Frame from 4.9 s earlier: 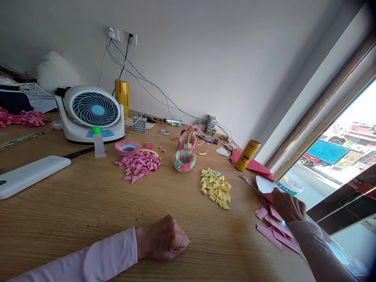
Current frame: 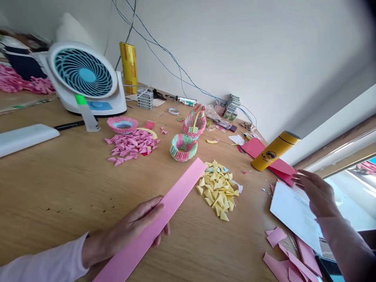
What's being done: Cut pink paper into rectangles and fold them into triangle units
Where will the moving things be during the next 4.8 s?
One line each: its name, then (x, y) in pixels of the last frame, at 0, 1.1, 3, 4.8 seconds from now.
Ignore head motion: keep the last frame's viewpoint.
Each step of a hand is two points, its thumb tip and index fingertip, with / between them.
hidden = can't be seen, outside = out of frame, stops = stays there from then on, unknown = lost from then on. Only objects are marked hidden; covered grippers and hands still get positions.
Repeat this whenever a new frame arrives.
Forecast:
creased pink paper sheet: (162, 215) (156, 232) (158, 227) (150, 234)
left hand: (166, 207)/(169, 214) (159, 217)/(171, 211) unknown
right hand: (289, 175)/(287, 173) (185, 201)/(183, 200) (190, 205)/(193, 185) (162, 194)/(171, 192)

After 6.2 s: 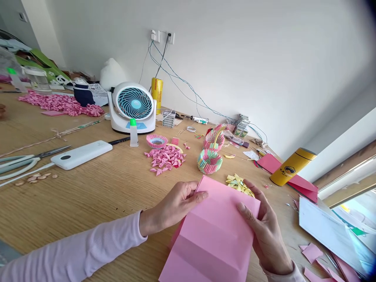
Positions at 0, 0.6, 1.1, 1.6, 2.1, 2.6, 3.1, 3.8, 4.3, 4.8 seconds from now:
creased pink paper sheet: (213, 237) (210, 243) (217, 227) (215, 224) (225, 235) (226, 241) (221, 258) (221, 275) (223, 260) (212, 227)
left hand: (209, 194)/(194, 201) (212, 197)/(194, 205) (229, 203)/(224, 194) (224, 203)/(212, 202) (205, 216)/(198, 192) (188, 239)/(186, 241) (189, 222)/(181, 221) (196, 232)/(193, 218) (226, 230)/(208, 228) (200, 199)/(187, 210)
right hand: (239, 203)/(245, 182) (240, 199)/(243, 183) (238, 177)/(241, 180) (247, 181)/(252, 186) (264, 219)/(263, 220) (279, 234)/(286, 239) (277, 245)/(282, 254) (271, 244)/(269, 244) (259, 220)/(259, 215) (251, 214)/(247, 200)

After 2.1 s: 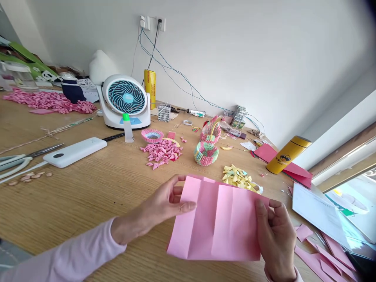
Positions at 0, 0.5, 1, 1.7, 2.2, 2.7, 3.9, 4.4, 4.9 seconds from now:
creased pink paper sheet: (219, 221) (220, 226) (214, 241) (214, 256) (216, 243) (207, 214) (191, 216) (189, 223) (189, 224)
left hand: (198, 204)/(193, 183) (184, 226)/(182, 228) (182, 210)/(176, 210) (189, 218)/(187, 206) (219, 216)/(201, 215) (194, 189)/(182, 199) (182, 200)/(179, 201) (181, 203)/(171, 207) (196, 235)/(192, 205)
right hand: (257, 204)/(256, 205) (270, 216)/(277, 221) (268, 226)/(272, 235) (261, 226)/(261, 226) (251, 205)/(251, 200) (244, 200)/(241, 188) (232, 258)/(226, 213) (190, 219)/(196, 198) (195, 219)/(197, 199)

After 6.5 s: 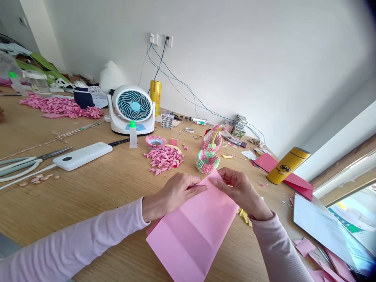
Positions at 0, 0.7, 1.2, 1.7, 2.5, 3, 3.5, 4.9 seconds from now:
creased pink paper sheet: (194, 227) (229, 188) (228, 214) (228, 221) (228, 239) (224, 245) (219, 250) (195, 208)
left hand: (207, 188)/(187, 193) (212, 180)/(205, 182) (205, 190)/(203, 187) (201, 193)/(193, 199) (215, 226)/(213, 201) (222, 227)/(214, 218) (220, 221)/(203, 219) (187, 193)/(181, 197)
right hand: (212, 183)/(216, 184) (256, 169)/(255, 173) (269, 207)/(268, 203) (270, 207)/(267, 206) (257, 209)/(256, 205) (255, 215)/(254, 209) (246, 210)/(242, 205) (184, 256)/(180, 220)

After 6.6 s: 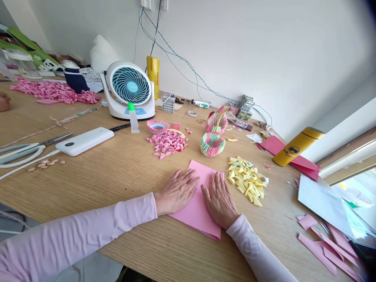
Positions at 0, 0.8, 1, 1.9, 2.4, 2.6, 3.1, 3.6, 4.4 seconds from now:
right hand: (203, 191)/(206, 176) (200, 195)/(204, 179) (202, 206)/(205, 185) (212, 182)/(220, 172) (208, 262)/(219, 227) (215, 243)/(209, 222) (208, 178)/(210, 166) (220, 235)/(215, 218) (216, 176)/(221, 176)

